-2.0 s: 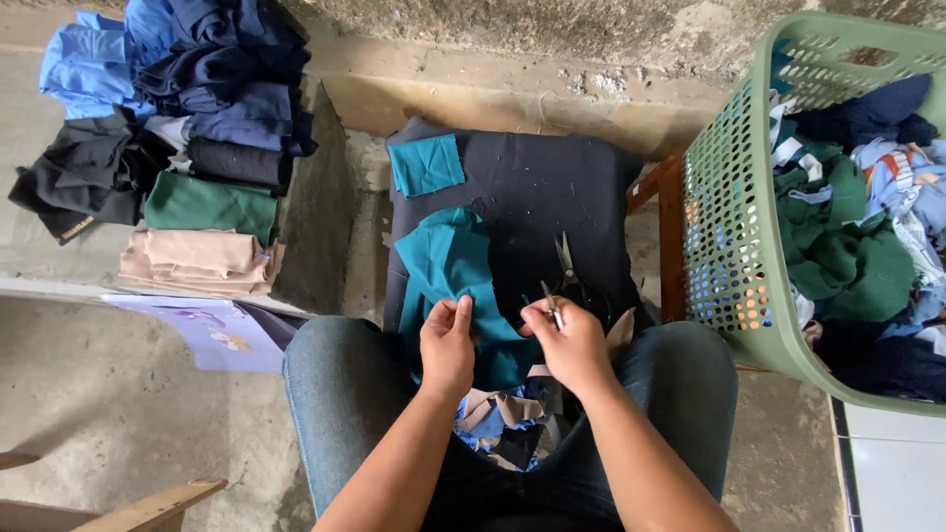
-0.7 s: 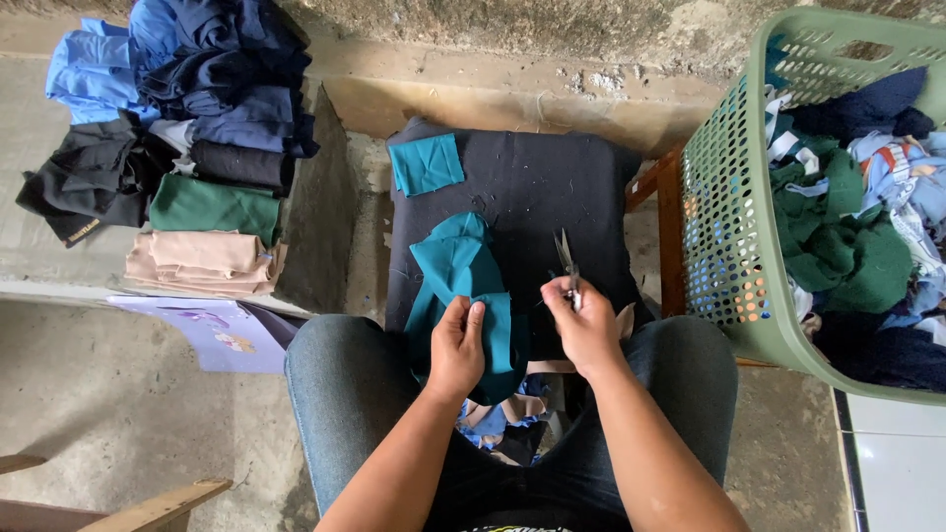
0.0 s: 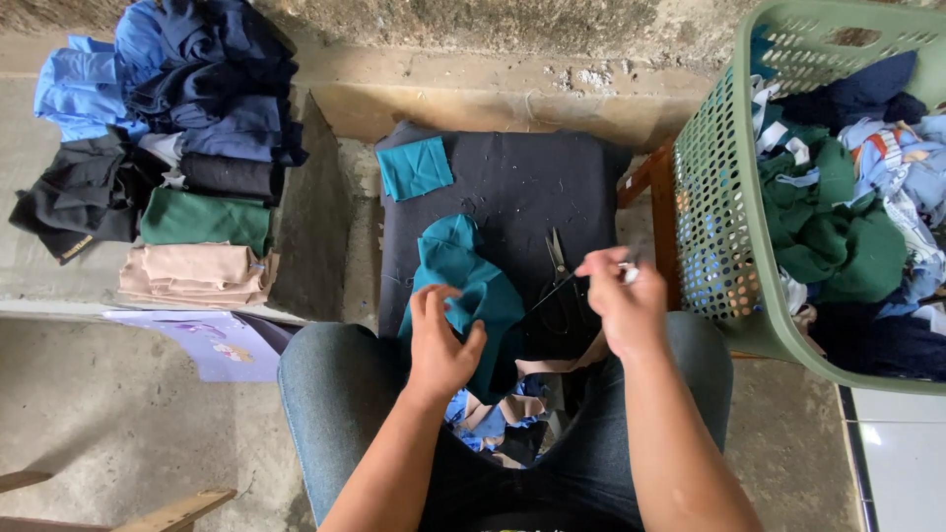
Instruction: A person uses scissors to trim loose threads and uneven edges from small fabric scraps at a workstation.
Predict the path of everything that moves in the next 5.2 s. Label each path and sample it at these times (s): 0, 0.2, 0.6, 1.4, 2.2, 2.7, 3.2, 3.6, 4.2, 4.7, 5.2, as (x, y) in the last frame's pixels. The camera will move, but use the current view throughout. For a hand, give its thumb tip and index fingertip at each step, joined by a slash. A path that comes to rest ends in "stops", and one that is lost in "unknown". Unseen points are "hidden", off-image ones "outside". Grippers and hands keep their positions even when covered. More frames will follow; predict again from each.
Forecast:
large teal fabric scrap: (470, 293) (470, 290) (477, 304) (478, 328) stops
small metal thread snips: (625, 270) (568, 294) (605, 265) (557, 302) (592, 276) (608, 284) (559, 327) (550, 334) stops
left hand: (476, 322)/(462, 298) (494, 322)/(496, 278) (481, 318)/(496, 327) (465, 303)/(470, 339) (498, 338)/(498, 332) (463, 308)/(472, 308) (459, 307)/(470, 302) (487, 351)/(477, 309) stops
right hand: (595, 259)/(589, 266) (521, 301)/(521, 309) (566, 277)/(583, 236) (530, 303)/(527, 312) (558, 284)/(561, 272) (610, 286)/(597, 268) (546, 334)/(536, 325) (536, 342)/(526, 329) (526, 347)/(520, 341) stops

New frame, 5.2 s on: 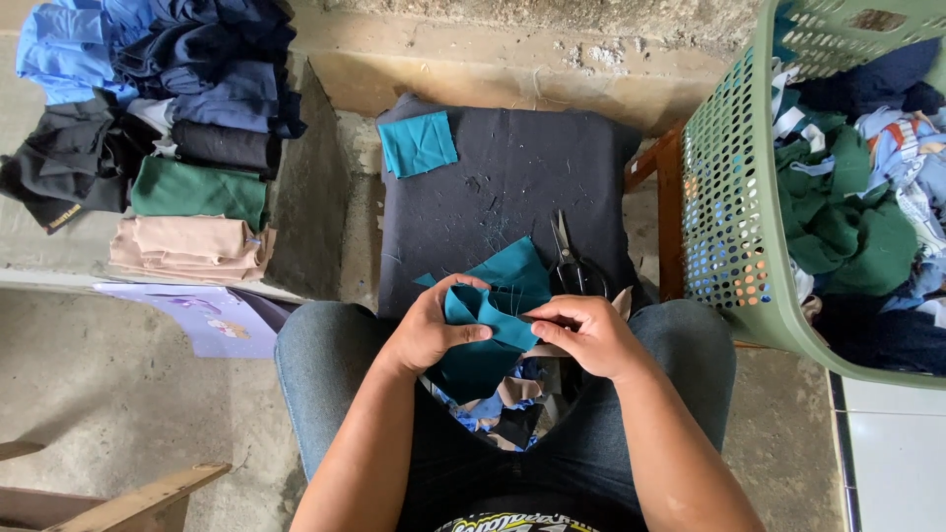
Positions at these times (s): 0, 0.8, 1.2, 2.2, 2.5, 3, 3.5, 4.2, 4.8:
small metal thread snips: (550, 321) (548, 320) (545, 319) (538, 314) (538, 309) (527, 314) (528, 316) (530, 316) (523, 321)
left hand: (494, 336)/(487, 290) (494, 337)/(487, 288) (495, 336)/(487, 287) (499, 339)/(494, 287) (495, 321)/(495, 300) (498, 314)/(501, 331) (499, 316)/(509, 325) (497, 317)/(509, 319) (494, 326)/(495, 341)
right hand: (529, 326)/(523, 319) (529, 325)/(523, 318) (527, 323)/(520, 317) (519, 321)/(515, 312) (520, 318)/(517, 302) (514, 323)/(508, 312) (516, 326)/(510, 318) (515, 321)/(508, 317) (509, 334)/(502, 324)

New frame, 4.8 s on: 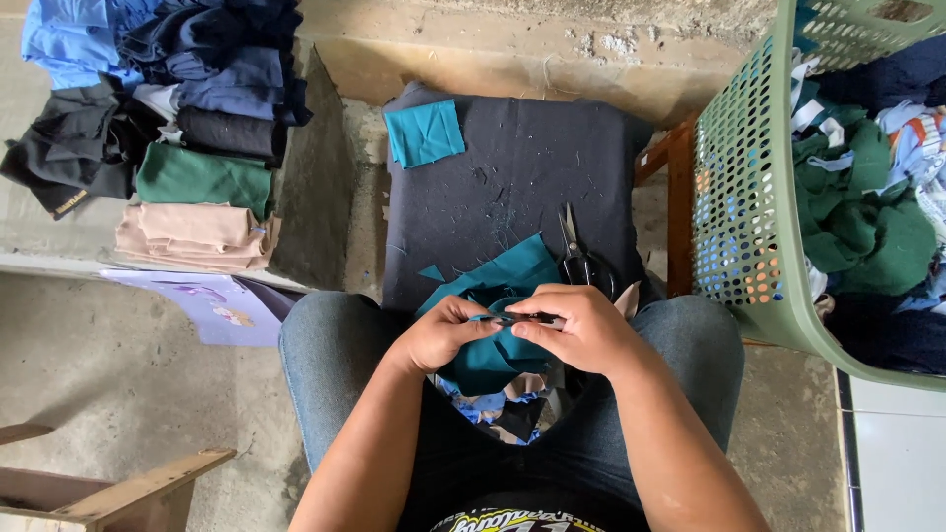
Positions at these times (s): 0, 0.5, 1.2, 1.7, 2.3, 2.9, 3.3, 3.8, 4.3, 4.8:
small metal thread snips: (529, 316) (523, 318) (535, 315) (566, 280) (565, 293) (555, 300) (541, 305) (555, 299) (543, 322) (534, 326)
left hand: (499, 320)/(499, 335) (501, 326)/(494, 344) (503, 325)/(497, 345) (494, 309)/(488, 293) (500, 313)/(497, 309) (496, 310)/(514, 306) (502, 318)/(512, 322) (497, 325)/(502, 330) stops
right hand: (514, 329)/(508, 318) (509, 326)/(503, 317) (508, 334)/(507, 315) (549, 291)/(556, 285) (544, 301)/(541, 282) (515, 330)/(522, 292) (521, 318)/(520, 313) (531, 301)/(529, 292) (522, 330)/(518, 316) (512, 332)/(508, 327)

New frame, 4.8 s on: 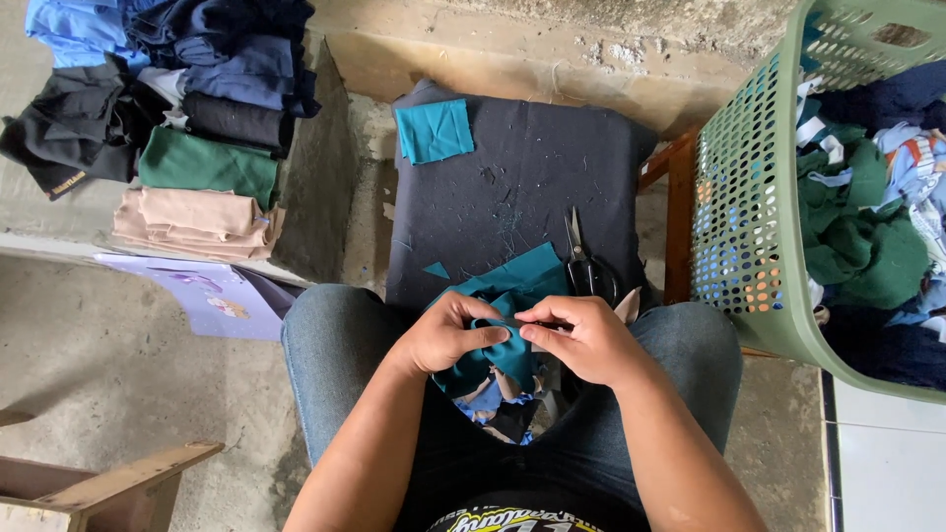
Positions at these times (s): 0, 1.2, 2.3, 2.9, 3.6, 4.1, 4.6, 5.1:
large teal fabric scrap: (506, 319) (504, 320) (503, 321) (502, 320) (504, 320) (509, 321) (525, 293) (527, 300)
small metal thread snips: (544, 325) (557, 318) (550, 320) (551, 320) (549, 315) (569, 311) (693, 257) (692, 266)
left hand: (508, 336)/(512, 335) (511, 331)/(487, 322) (507, 326)/(484, 321) (506, 326)/(484, 321) (504, 323)/(483, 320) (510, 335)/(495, 314) (435, 314)/(443, 288) (443, 277)/(421, 273)
right hand: (521, 330)/(518, 325) (535, 327)/(531, 309) (530, 330)/(528, 315) (532, 327)/(530, 315) (536, 318)/(533, 309) (532, 322)/(540, 320) (659, 251)/(666, 254) (654, 272)/(673, 284)

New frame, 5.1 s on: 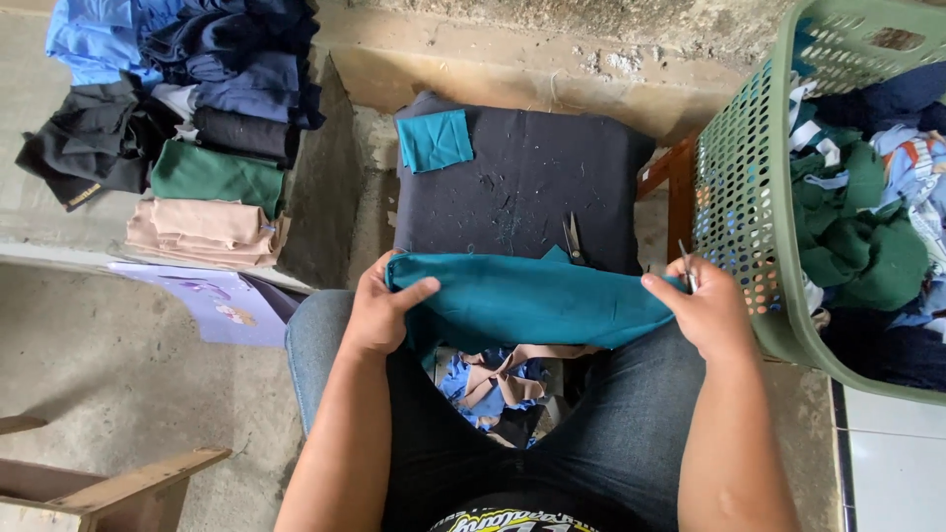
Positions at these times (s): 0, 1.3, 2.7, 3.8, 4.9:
large teal fabric scrap: (525, 303) (505, 311) stops
small metal thread snips: (687, 267) (570, 290) (550, 296) (539, 323) (535, 322)
left hand: (442, 281)/(420, 277) (464, 277)/(475, 277) (501, 300)/(503, 296) (500, 311)/(502, 297) (499, 312)/(504, 283)
right hand: (650, 274)/(669, 286) (538, 291)/(538, 288) (518, 307)/(520, 303) (521, 326)/(521, 307) (522, 325)/(519, 308)

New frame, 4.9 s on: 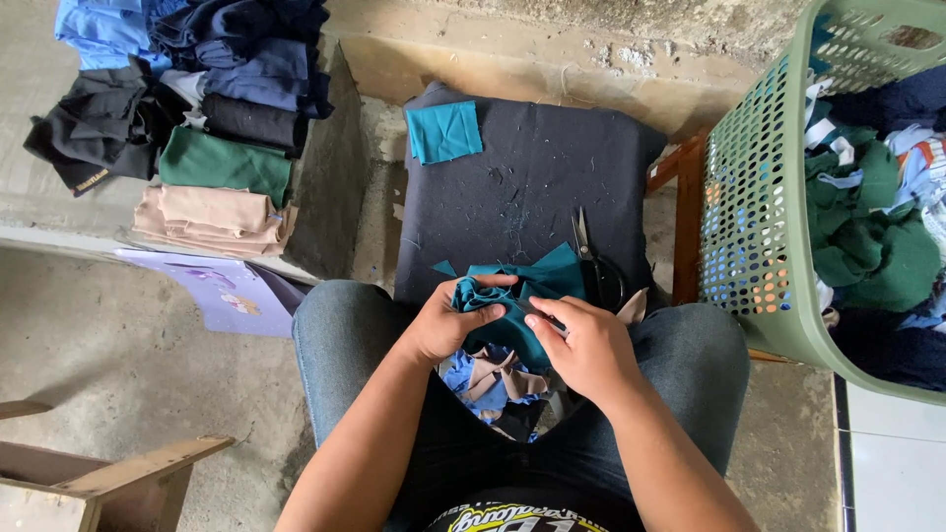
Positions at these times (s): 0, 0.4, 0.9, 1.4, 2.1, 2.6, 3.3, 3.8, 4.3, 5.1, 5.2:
large teal fabric scrap: (511, 310) (512, 311) (515, 311) (526, 317) (528, 320) (530, 319) (530, 320) (527, 323) (518, 317) stops
small metal thread snips: (544, 316) (547, 318) (560, 316) (562, 306) (557, 309) (556, 309) (557, 309) (558, 302) (549, 288) (566, 292) (574, 285)
left hand: (508, 305)/(513, 276) (509, 310)/(516, 278) (509, 311)/(516, 277) (511, 321)/(522, 285) (511, 321)/(521, 284) (510, 321)/(521, 282) (512, 321)/(520, 280) (507, 312)/(514, 287) (500, 304)/(499, 283) (489, 283)/(486, 282) (488, 281)/(487, 280)
right hand: (530, 319)/(528, 302) (532, 318)/(529, 304) (543, 318)/(537, 305) (548, 313)/(535, 304) (541, 313)/(530, 308) (542, 314)/(530, 309) (541, 315)/(529, 309) (540, 312)/(529, 298) (535, 295)/(535, 273) (528, 299)/(529, 292) (535, 292)/(536, 285)

